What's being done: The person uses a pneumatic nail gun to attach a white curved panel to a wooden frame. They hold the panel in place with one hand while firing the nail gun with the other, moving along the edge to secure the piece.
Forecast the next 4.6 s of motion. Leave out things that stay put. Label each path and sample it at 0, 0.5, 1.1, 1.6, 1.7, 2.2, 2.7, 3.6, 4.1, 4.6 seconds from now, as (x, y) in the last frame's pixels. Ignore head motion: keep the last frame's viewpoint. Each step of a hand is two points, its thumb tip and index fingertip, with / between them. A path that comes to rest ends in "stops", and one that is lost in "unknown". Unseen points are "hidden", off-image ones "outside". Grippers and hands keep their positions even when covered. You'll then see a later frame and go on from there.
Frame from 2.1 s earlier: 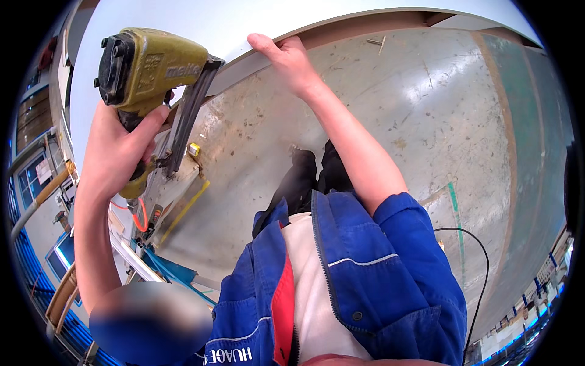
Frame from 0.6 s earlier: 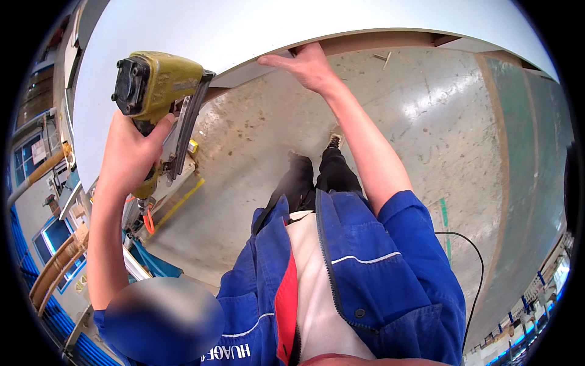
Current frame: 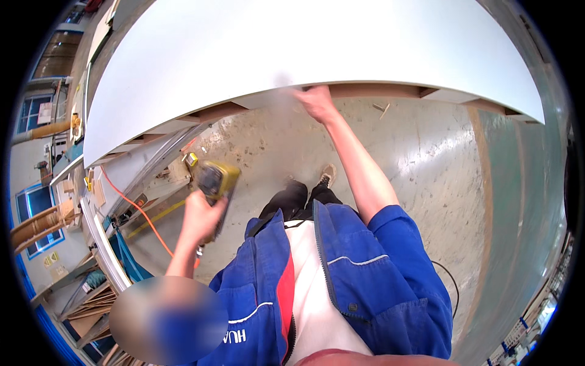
olive-green pneumatic nail gun: (216, 187) (258, 200) (274, 176) (449, 54) (452, 64) (440, 64) (420, 60) (442, 57) (478, 69) (468, 70)
left hand: (224, 198)/(221, 191) (262, 214)/(254, 215) (263, 197)/(257, 175) (453, 86)/(442, 73) (455, 84)/(445, 78) (443, 81)/(431, 82) (427, 79)/(408, 73) (446, 79)/(433, 78) (478, 85)/(467, 81) (472, 86)/(459, 77)
right hand: (282, 93)/(292, 76) (299, 96)/(306, 87) (456, 96)/(460, 95) (450, 90)/(449, 81) (453, 89)/(447, 82) (452, 88)/(449, 80) (452, 91)/(450, 83) (455, 90)/(452, 83) (467, 88)/(455, 88) (469, 83)/(457, 73)

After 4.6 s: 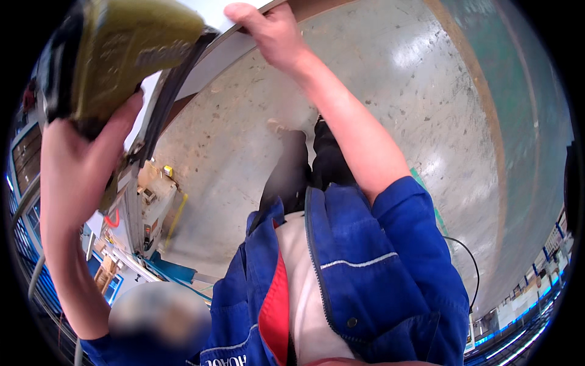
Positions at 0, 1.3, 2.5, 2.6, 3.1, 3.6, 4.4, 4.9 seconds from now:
olive-green pneumatic nail gun: (123, 73) (110, 99) (109, 127) (109, 126) (111, 123) (113, 135) (243, 210) (140, 270)
left hand: (130, 104)/(128, 99) (126, 123)/(128, 111) (125, 151)/(121, 140) (125, 150)/(120, 139) (121, 149)/(116, 132) (126, 155)/(116, 138) (245, 226)/(237, 219) (145, 294)/(137, 289)
right hand: (227, 5)/(222, 0) (234, 7)/outside (213, 52)/(216, 23) (213, 51)/(214, 27) (214, 48)/(218, 28) (218, 48)/(220, 28) (236, 38)/(252, 24) (272, 11)/(289, 5)

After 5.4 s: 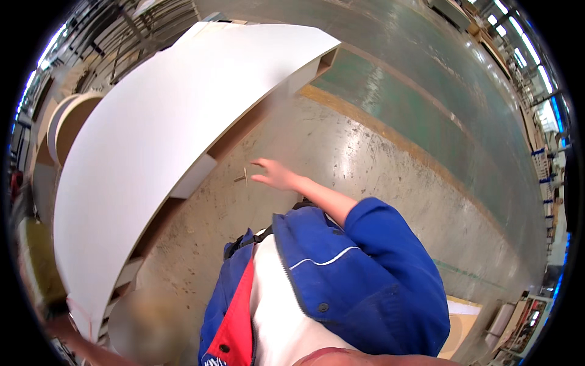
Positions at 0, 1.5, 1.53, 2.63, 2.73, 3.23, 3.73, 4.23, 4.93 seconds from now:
olive-green pneumatic nail gun: (41, 270) (343, 90) (343, 89) (330, 100) (315, 107) (287, 134) (248, 81) (223, 60) (212, 49)
left hand: (42, 266)/(27, 248) (293, 155)/(291, 126) (292, 157)/(288, 129) (314, 147)/(317, 106) (305, 143)/(301, 102) (302, 145)/(297, 148) (262, 90)/(257, 95) (227, 67)/(225, 75) (215, 60)/(208, 71)
right hand: (255, 177)/(255, 159) (352, 84)/(336, 92) (351, 83)/(335, 92) (326, 100)/(312, 107) (307, 112)/(297, 113) (320, 69)/(319, 65) (316, 50)/(310, 53) (311, 69)/(310, 60) (287, 91)/(281, 92)

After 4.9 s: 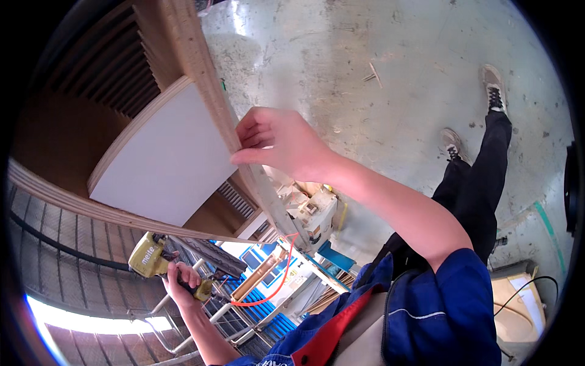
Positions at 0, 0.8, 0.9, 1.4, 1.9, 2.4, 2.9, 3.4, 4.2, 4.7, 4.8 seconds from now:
olive-green pneumatic nail gun: (160, 260) (166, 257) (166, 256) (138, 266) (96, 273) (92, 278) (90, 277) (99, 266) (114, 255) (112, 253) (108, 255)
left hand: (170, 264)/(177, 257) (175, 261)/(181, 257) (175, 259)/(182, 258) (153, 273)/(153, 253) (109, 281)/(111, 253) (111, 286)/(111, 261) (112, 282)/(113, 263) (119, 271)/(118, 248) (132, 261)/(132, 241) (131, 260)/(130, 235) (126, 261)/(124, 238)
right hand: (236, 161)/(242, 141) (188, 176)/(183, 143) (139, 202)/(119, 160) (142, 212)/(150, 153) (132, 215)/(134, 150) (130, 214)/(128, 151) (128, 214)/(132, 156) (138, 205)/(135, 154) (135, 198)/(148, 132) (122, 186)/(144, 112) (123, 176)/(146, 111)

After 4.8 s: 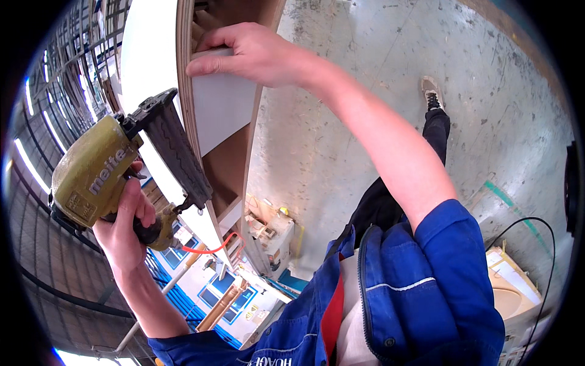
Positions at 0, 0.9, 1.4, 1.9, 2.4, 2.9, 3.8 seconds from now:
olive-green pneumatic nail gun: (110, 176) (148, 214) (156, 222) (248, 222) (285, 184) (280, 187) (159, 214)
left hand: (132, 180)/(132, 164) (165, 217)/(163, 206) (180, 230)/(172, 213) (266, 259)/(282, 219) (297, 205)/(259, 175) (296, 208)/(255, 178) (166, 227)/(174, 207)
right hand: (191, 76)/(201, 57) (192, 141)/(204, 29) (200, 129)/(202, 31) (213, 91)/(201, 48) (212, 95)/(198, 50) (211, 94)/(195, 44) (208, 99)/(194, 49)

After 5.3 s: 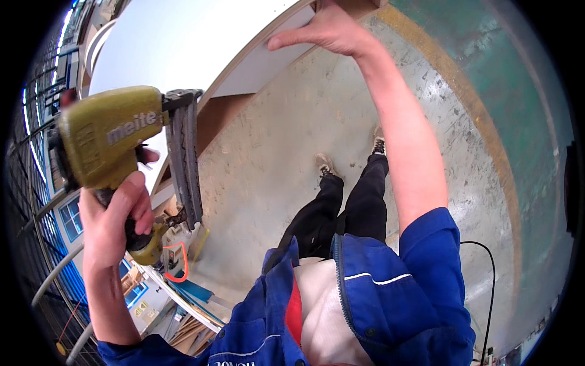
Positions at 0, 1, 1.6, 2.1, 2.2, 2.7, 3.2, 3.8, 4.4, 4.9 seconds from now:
olive-green pneumatic nail gun: (123, 148) (127, 127) (128, 126) (133, 97) (135, 99) (132, 87) (141, 91) (150, 57) (245, 233) (319, 286)
left hand: (137, 171)/(147, 155) (137, 153)/(149, 134) (148, 150)/(157, 132) (147, 131)/(163, 106) (148, 131)/(164, 108) (150, 119)/(168, 93) (159, 118)/(171, 109) (163, 90)/(184, 73) (255, 260)/(246, 245) (333, 275)/(331, 275)
right hand: (270, 46)/outside (268, 50)/(270, 1) (266, 50)/(266, 13) (265, 49)/(268, 11) (266, 51)/(268, 14) (260, 50)/(267, 14) (260, 52)/(265, 13) (264, 51)/(262, 14) (265, 44)/(275, 13) (296, 18)/(306, 3)

